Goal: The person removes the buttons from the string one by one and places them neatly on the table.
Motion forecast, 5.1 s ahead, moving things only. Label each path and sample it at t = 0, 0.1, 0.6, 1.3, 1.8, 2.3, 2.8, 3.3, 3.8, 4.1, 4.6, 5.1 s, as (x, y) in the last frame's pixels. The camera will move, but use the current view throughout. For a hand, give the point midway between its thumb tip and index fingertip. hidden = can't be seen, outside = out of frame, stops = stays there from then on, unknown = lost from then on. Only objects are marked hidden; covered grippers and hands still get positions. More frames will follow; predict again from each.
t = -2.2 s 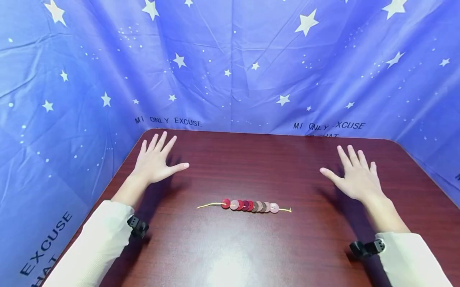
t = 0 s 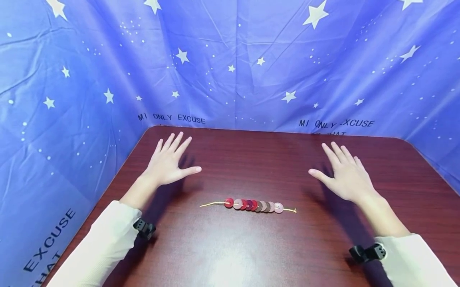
right hand: (321, 156) (320, 157) (316, 158) (298, 171) (287, 182) (274, 195) (262, 203) (247, 208) (241, 210) stops

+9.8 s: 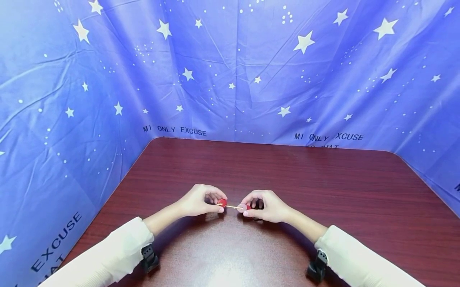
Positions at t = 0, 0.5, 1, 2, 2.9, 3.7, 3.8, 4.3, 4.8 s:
red button: (223, 203) (223, 203) (221, 203) (218, 201) (210, 200) (206, 198) (205, 199) (204, 198) (200, 192)
left hand: (229, 207) (227, 206) (226, 206) (222, 206) (215, 204) (210, 203) (210, 203) (208, 202) (205, 195)

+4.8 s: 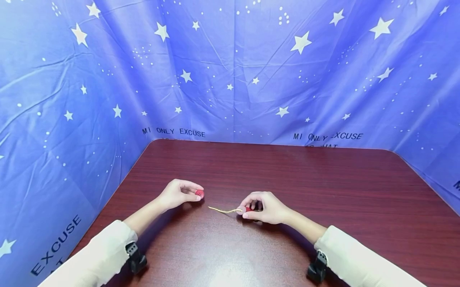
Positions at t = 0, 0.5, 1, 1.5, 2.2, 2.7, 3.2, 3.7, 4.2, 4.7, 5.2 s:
red button: (200, 193) (205, 187) (207, 177) (208, 172) (204, 165) (204, 165) (213, 163) (229, 161) (238, 163) (246, 163) (252, 164)
left hand: (204, 196) (208, 188) (210, 176) (209, 170) (205, 164) (206, 163) (214, 162) (231, 160) (241, 161) (249, 162) (255, 164)

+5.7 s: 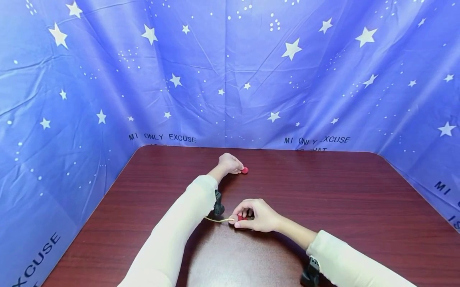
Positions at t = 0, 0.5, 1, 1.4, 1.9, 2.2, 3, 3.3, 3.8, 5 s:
left hand: (247, 169) (246, 169) (245, 170) (244, 169) (240, 171) (234, 180) (229, 212) (231, 218) (234, 220) (236, 221)

